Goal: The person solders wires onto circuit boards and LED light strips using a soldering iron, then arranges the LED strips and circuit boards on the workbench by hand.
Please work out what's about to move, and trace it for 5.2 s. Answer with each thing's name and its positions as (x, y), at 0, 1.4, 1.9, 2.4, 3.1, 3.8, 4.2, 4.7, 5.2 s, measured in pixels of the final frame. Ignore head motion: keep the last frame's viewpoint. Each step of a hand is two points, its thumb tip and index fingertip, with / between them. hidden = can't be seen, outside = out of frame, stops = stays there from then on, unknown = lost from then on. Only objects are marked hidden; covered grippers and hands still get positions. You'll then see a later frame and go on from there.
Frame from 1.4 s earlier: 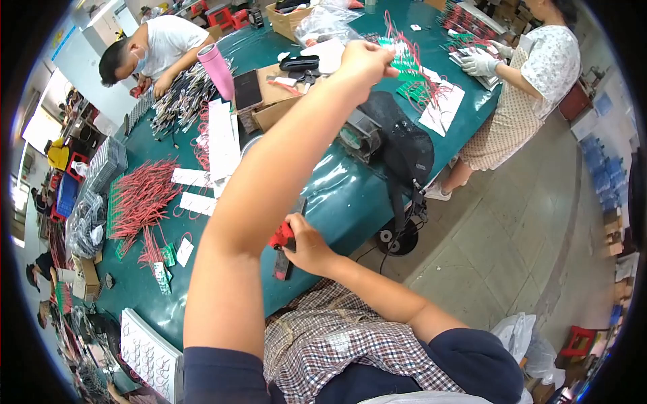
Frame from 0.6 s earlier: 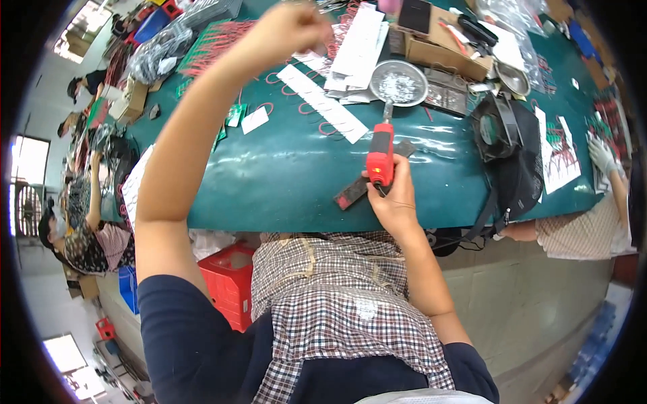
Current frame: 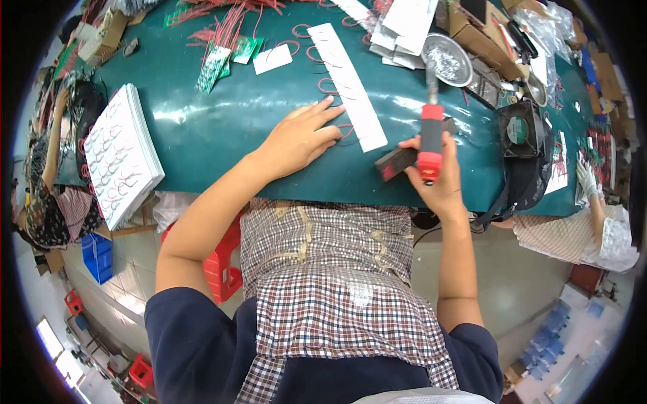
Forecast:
red soldering gun: (432, 136) (454, 131) (473, 183) (468, 204) (459, 216) (460, 229) (456, 233) (444, 231) (439, 231)
long white LED strip with wires: (349, 87) (369, 114) stops
green circuit board with red wires: (212, 69) (212, 69) (240, 82) (306, 154) (308, 152) (304, 146) stops
dark flat metal bar with red patch: (409, 154) (411, 127) stops
left hand: (329, 143)/(336, 135) (286, 86)/(277, 65) (229, 97)/(233, 96) (298, 168)/(290, 168) (302, 163)/(292, 163) (328, 154)/(328, 147) (363, 160)/(358, 158) stops
right hand: (408, 168)/(430, 131) (433, 151)/(452, 126) (433, 193)/(459, 175) (424, 209)/(430, 197) (416, 220)/(423, 204) (419, 239)/(428, 225) (416, 246)/(425, 239) (413, 240)/(422, 233) (408, 236)/(418, 230)

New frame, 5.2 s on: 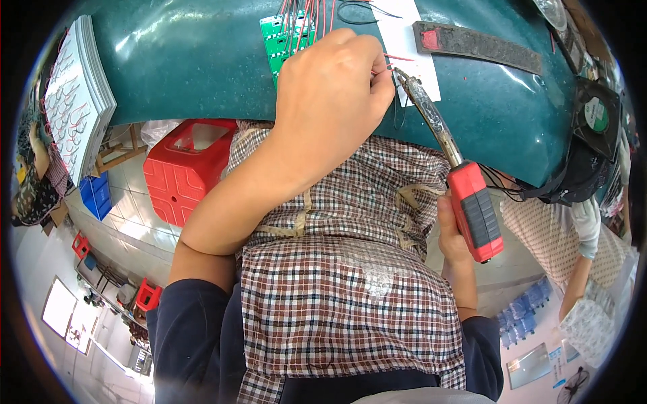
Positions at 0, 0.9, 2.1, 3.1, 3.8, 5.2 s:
red soldering gun: (473, 202) (487, 214) (495, 218) (500, 210) (463, 10) (489, 182)
long white LED strip with wires: (404, 30) (404, 30) (404, 30) (404, 30) (394, 5) (388, 7)
green circuit board with red wires: (286, 42) (286, 42) (286, 42) (303, 59) (297, 36) (297, 36)
left hand: (380, 72)/(370, 67) (379, 83)/(378, 77) (325, 39)/(305, 41) (287, 62)/(273, 63) (311, 5)/(315, 4) (364, 31)/(345, 36)
right hand: (430, 196)/(446, 193) (442, 208)/(457, 199) (449, 210)/(460, 201) (455, 200)/(467, 185) (383, 73)/(427, 4) (441, 182)/(455, 175)

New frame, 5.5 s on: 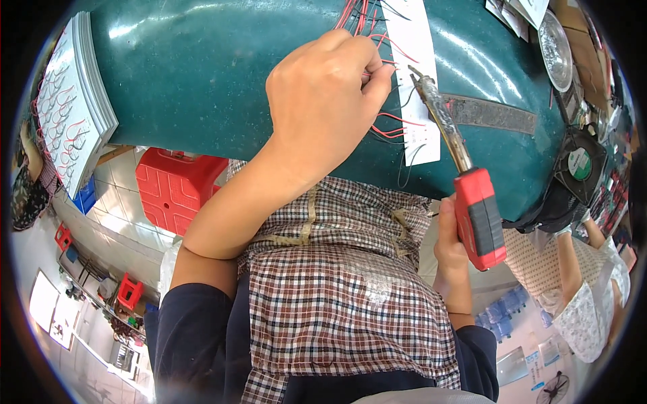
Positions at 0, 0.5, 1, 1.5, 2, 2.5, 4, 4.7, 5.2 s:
red soldering gun: (477, 209) (473, 203) (477, 200) (472, 162) (469, 162) (472, 168) (467, 185) (470, 203) (469, 201)
left hand: (383, 68)/(366, 72) (380, 70)/(365, 75) (370, 73)/(358, 80) (388, 77)/(375, 75) (385, 79)/(372, 80) (386, 79)/(373, 80) (377, 91)/(367, 91) (371, 85)/(358, 83) (371, 81)/(358, 81)
right hand: (432, 201)/(445, 197) (430, 199)/(444, 193) (438, 194)/(447, 196) (451, 165)/(455, 163) (446, 168)/(451, 163) (447, 175)/(457, 165) (441, 190)/(450, 177) (432, 201)/(445, 194) (430, 199)/(442, 192)

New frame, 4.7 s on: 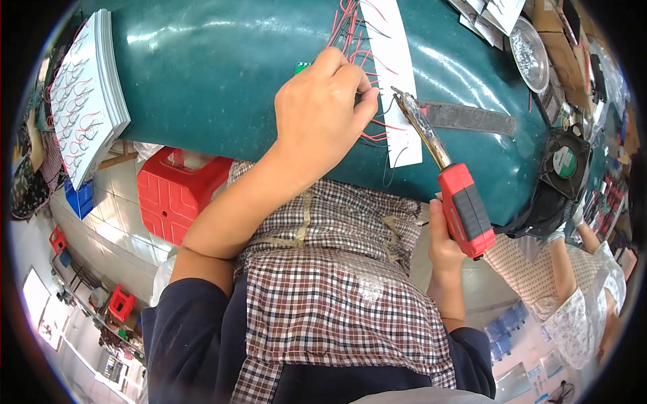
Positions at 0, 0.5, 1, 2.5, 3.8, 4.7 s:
red soldering gun: (463, 202) (462, 199) (475, 207) (488, 211) (477, 174) (466, 186)
green circuit board with red wires: (302, 70) (302, 70) (302, 70) (315, 113) (309, 108) (306, 117)
left hand: (369, 94)/(357, 91) (369, 90)/(358, 89) (369, 92)/(358, 90) (314, 79)/(299, 76) (312, 65)/(302, 61) (278, 60)/(273, 62)
right hand: (426, 202)/(438, 195) (425, 200)/(435, 193) (441, 202)/(448, 198) (453, 206)/(457, 205) (450, 176)/(448, 188) (437, 185)/(443, 187)

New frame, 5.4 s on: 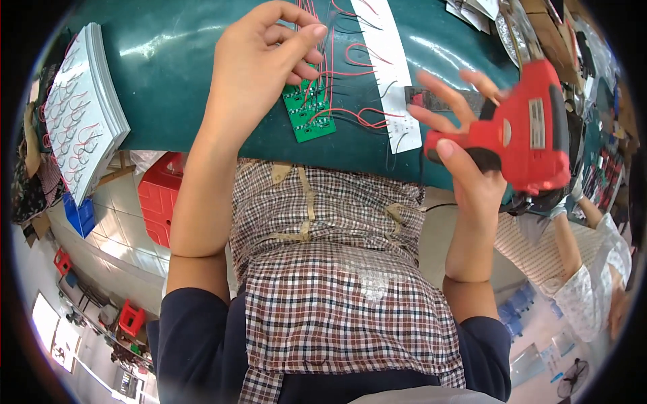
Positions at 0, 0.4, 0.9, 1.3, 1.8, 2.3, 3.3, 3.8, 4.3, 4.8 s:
red soldering gun: (528, 126) (477, 35) (456, 16) (414, 41) (514, 96) (484, 167) (489, 168) (497, 172) (492, 177) (487, 180)
long white LED strip with wires: (390, 63) (393, 53) (389, 46) (389, 61) stops
left hand: (316, 22)/(315, 24) (341, 32)/(324, 37) (344, 26)/(330, 35) (334, 56)/(317, 64) (359, 45)/(343, 49) (366, 43)/(346, 45) (362, 45)/(346, 46) (359, 38)/(342, 40) (362, 46)/(351, 45) (360, 46)/(349, 46)
right hand: (447, 130)/(482, 65) (396, 81)/(401, 31) (387, 61)/(409, 8) (390, 93)/(416, 30) (439, 128)/(465, 74) (433, 177)/(442, 166) (436, 177)/(445, 166) (441, 178)/(450, 173) (438, 184)/(449, 177) (436, 188)/(447, 178)

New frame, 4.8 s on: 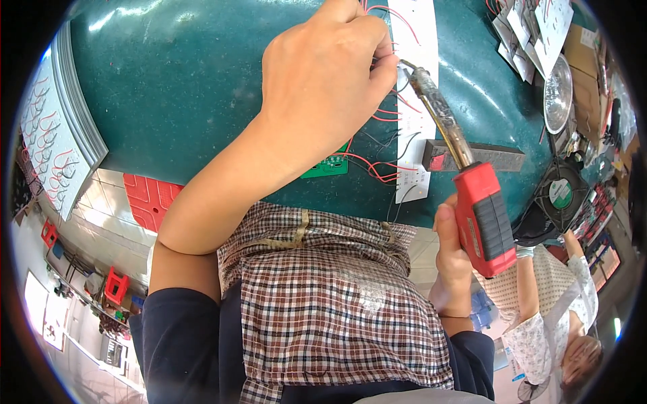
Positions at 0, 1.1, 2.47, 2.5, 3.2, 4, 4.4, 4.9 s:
red soldering gun: (482, 210) (544, 173) (566, 140) (565, 144) (499, 70) (428, 39) (442, 49) (529, 159)
small white LED piece with wires: hidden hidden outside outside (415, 72) hidden hidden (411, 60)
left hand: (384, 57)/(372, 56) (325, 76)/(302, 72) outside outside (387, 86)/(390, 75) (314, 74)/(297, 74) (315, 71)/(294, 73) (307, 73)/(293, 59)
right hand: (432, 207)/(444, 200) (490, 159)/(505, 140) (493, 121)/(526, 105) (494, 124)/(528, 107) (445, 101)/(485, 74) (410, 92)/(457, 53) (415, 97)/(465, 61) (447, 159)/(493, 141)

